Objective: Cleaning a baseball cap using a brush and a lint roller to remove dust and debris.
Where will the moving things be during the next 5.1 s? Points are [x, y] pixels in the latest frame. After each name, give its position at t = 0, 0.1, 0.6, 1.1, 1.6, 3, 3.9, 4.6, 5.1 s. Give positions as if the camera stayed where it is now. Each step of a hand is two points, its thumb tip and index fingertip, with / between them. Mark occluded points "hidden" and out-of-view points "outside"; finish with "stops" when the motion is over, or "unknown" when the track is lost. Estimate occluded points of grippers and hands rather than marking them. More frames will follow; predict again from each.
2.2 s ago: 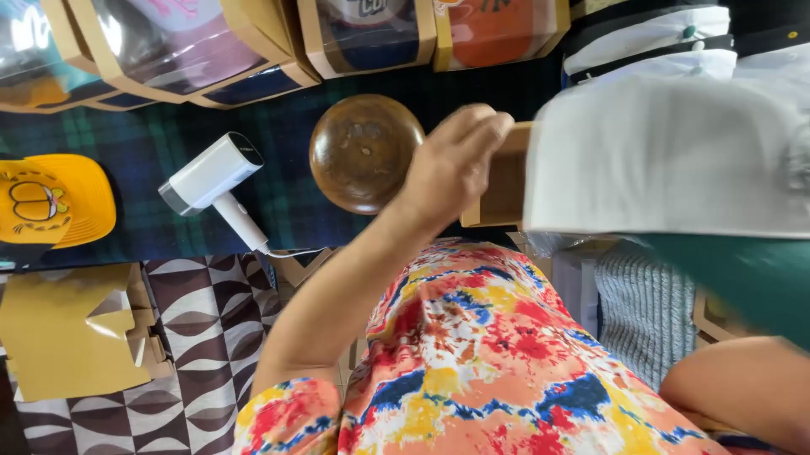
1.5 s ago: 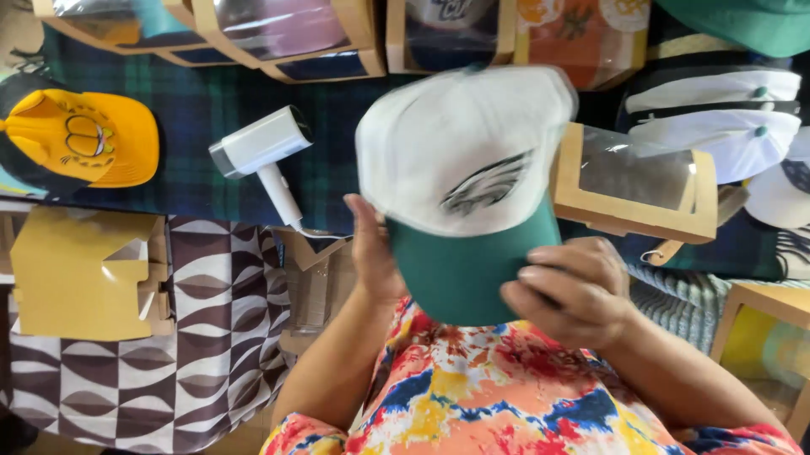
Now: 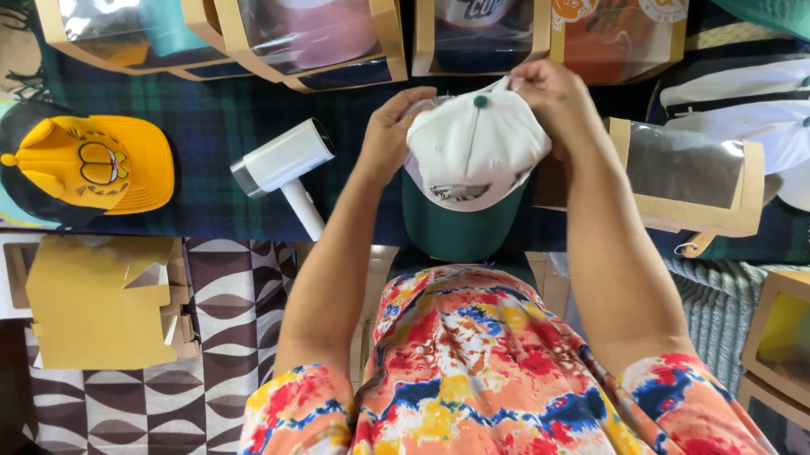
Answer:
white baseball cap with green brim: [471, 164] [467, 163] [470, 175] [465, 170] [465, 171] [464, 169] [438, 195] [438, 195] [453, 186]
empty cardboard cap box with window: [677, 179] [677, 179] [677, 179] [677, 179] [677, 179] [677, 179] [771, 167] outside outside
left hand: [426, 112]/[435, 98] [419, 110]/[427, 104] [425, 220]/[417, 207] [417, 212]/[403, 201] [452, 95]/[455, 104] [457, 81]/[453, 86] [631, 289]/[595, 167] outside [427, 254]/[400, 238]
right hand: [510, 92]/[508, 84] [507, 98]/[504, 92] [499, 107]/[499, 101] [526, 108]/[522, 104] [501, 98]/[484, 100] [560, 143]/[574, 112] outside outside [645, 189]/[651, 184]

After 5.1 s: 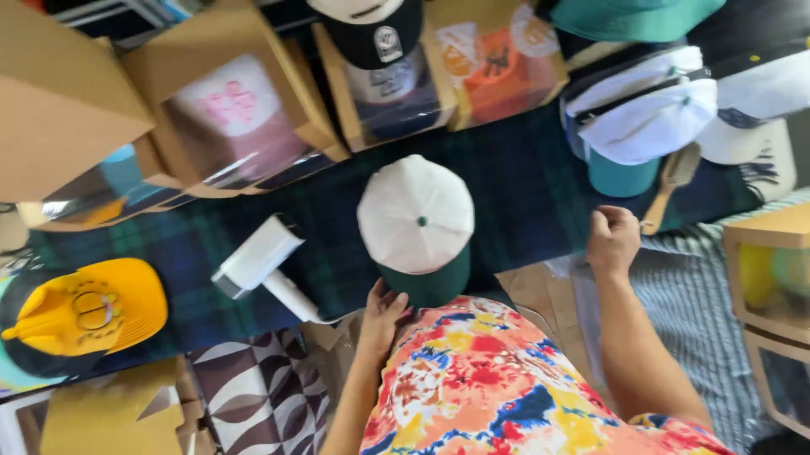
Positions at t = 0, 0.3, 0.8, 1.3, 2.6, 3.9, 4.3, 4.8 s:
white baseball cap with green brim: [416, 227] [413, 227] [422, 219] [425, 218] [419, 226] [377, 233] [309, 230] [309, 230]
wooden bristle brush: [673, 181] [690, 203] [563, 201] [432, 135] [474, 175] [451, 170] [189, 226] [38, 254]
stack of colorful caps with yellow Garfield cap in front: [66, 318] [66, 318] [66, 318] [66, 318] [66, 318] [66, 318] [66, 318] outside
left hand: [401, 294]/[375, 280] [401, 288]/[392, 286] [399, 282]/[398, 281] [401, 284]/[400, 284] [389, 278]/[366, 232] [387, 278]/[357, 248] [129, 294]/[88, 296] outside
right hand: [596, 210]/[601, 204] [666, 236]/[683, 234] [600, 248]/[601, 222] [470, 169]/[458, 152] [482, 210]/[471, 217] [476, 185]/[475, 197] [240, 248]/[249, 247] [63, 265]/[73, 230]

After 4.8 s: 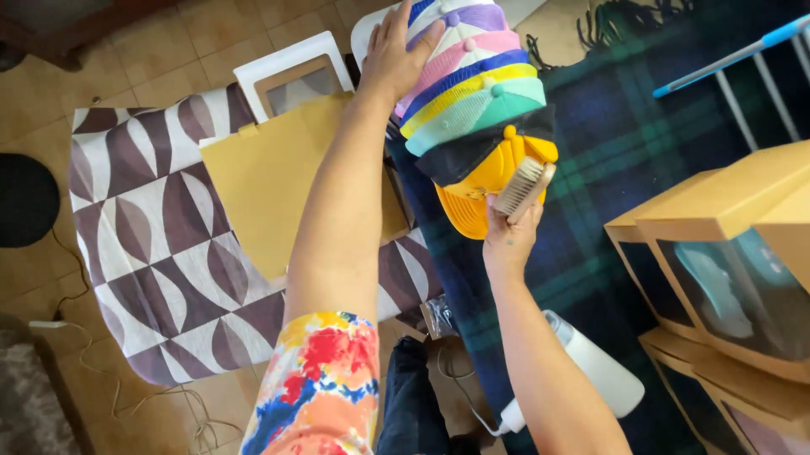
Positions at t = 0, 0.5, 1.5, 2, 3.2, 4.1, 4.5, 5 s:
wooden bristle brush: [523, 191] [510, 167] [518, 172] [685, 416] outside outside outside outside
stack of colorful caps with yellow Garfield cap in front: [478, 107] [475, 105] [478, 99] outside stops
left hand: [437, 31]/outside [436, 34]/[415, 6] [437, 52]/[402, 10] outside/[556, 444] outside outside outside outside
right hand: [493, 193]/[525, 174] [485, 170]/[505, 150] [497, 182]/[510, 164] outside/[736, 441] outside outside outside outside

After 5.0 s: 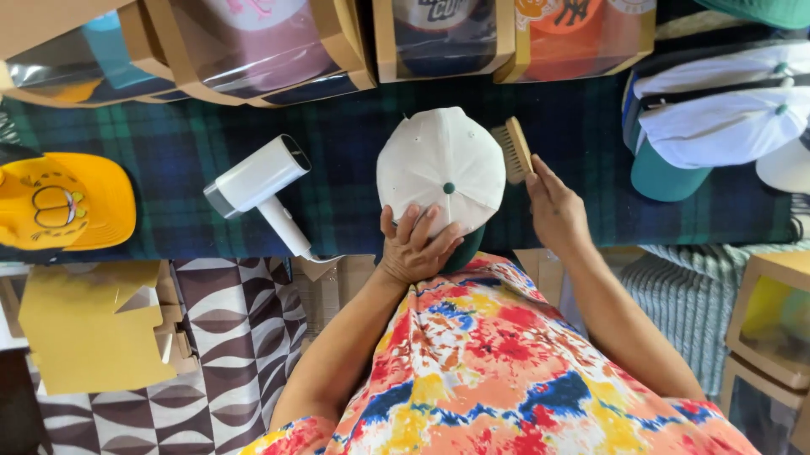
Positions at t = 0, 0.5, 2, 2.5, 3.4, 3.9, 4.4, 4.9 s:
white baseball cap with green brim: [440, 181] [437, 183] [425, 186] [421, 187] [414, 192] [416, 187] [416, 188] [421, 174]
wooden bristle brush: [514, 150] [471, 171] [394, 122] [379, 117] [361, 193] [407, 210] [368, 124] [443, 179]
left hand: [456, 236]/[461, 225] [456, 238]/[462, 225] [391, 166]/[373, 174] [371, 125]/[356, 140] [361, 219]/[366, 236] [390, 243]/[380, 247] [361, 157]/[344, 172] [401, 193]/[385, 194]
right hand: [531, 178]/[531, 156] [499, 216]/[499, 183] [459, 222]/[462, 223] [453, 224]/[453, 220] [451, 217]/[457, 214] [450, 209]/[459, 205] stops

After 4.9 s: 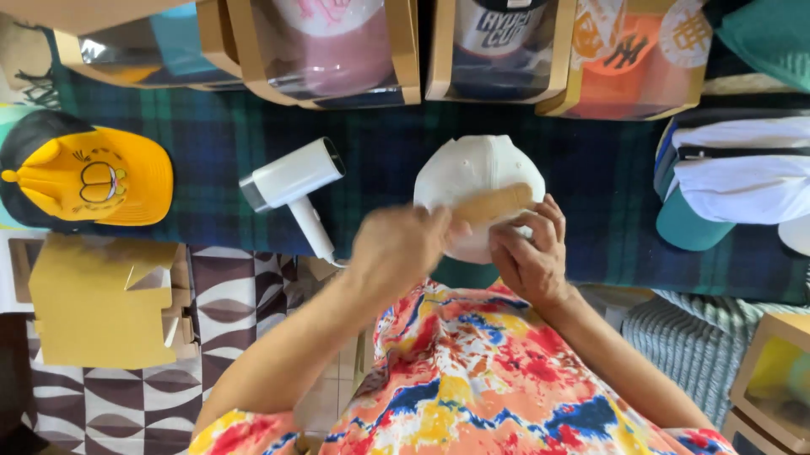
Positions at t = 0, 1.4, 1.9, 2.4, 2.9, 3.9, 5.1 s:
wooden bristle brush: [491, 205] [439, 203] [392, 225] [395, 213] [492, 213] [405, 191] [504, 130]
left hand: [448, 214]/[430, 212] [414, 243]/[416, 251] [391, 252]/[388, 262] [385, 229]/[379, 247] [448, 233]/[432, 232] [395, 228]/[394, 240] [444, 274]/[436, 263]
right hand: [493, 238]/[496, 231] [522, 193]/[526, 168] [523, 191]/[529, 166] [524, 194]/[527, 169] [529, 192]/[527, 168] [526, 193]/[526, 169] [568, 133]/[525, 127]

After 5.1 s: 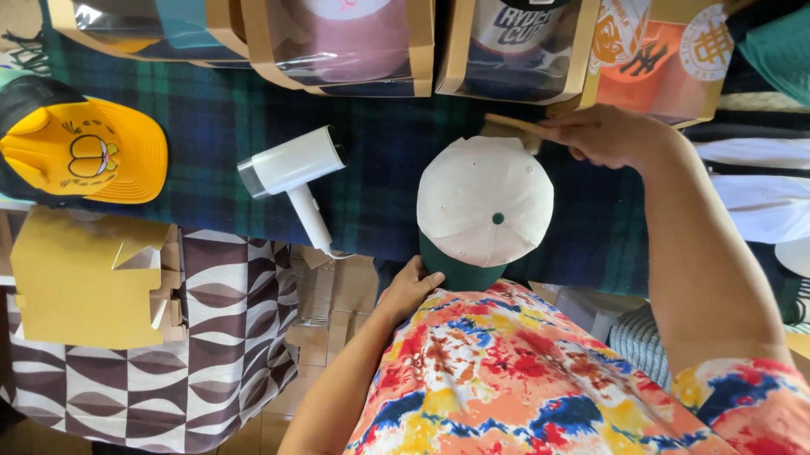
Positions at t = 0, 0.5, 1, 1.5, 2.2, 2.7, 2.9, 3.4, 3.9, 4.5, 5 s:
wooden bristle brush: [516, 130] [544, 134] [561, 139] [526, 215] [526, 207] [559, 204] [561, 216] [558, 196] [558, 188] [548, 169] [549, 208]
left hand: [445, 273]/[436, 260] [442, 270]/[427, 261] [505, 247]/[488, 225] [501, 251]/[478, 227] stops
right hand: [582, 138]/[539, 128] [582, 185]/[568, 167] [576, 189]/[578, 166] [560, 251]/[571, 223] [550, 253]/[558, 229] [564, 243]/[550, 237] [566, 253]/[549, 250] [561, 243]/[555, 236] [572, 239]/[573, 227] [572, 200]/[555, 205] [555, 252]/[557, 241]

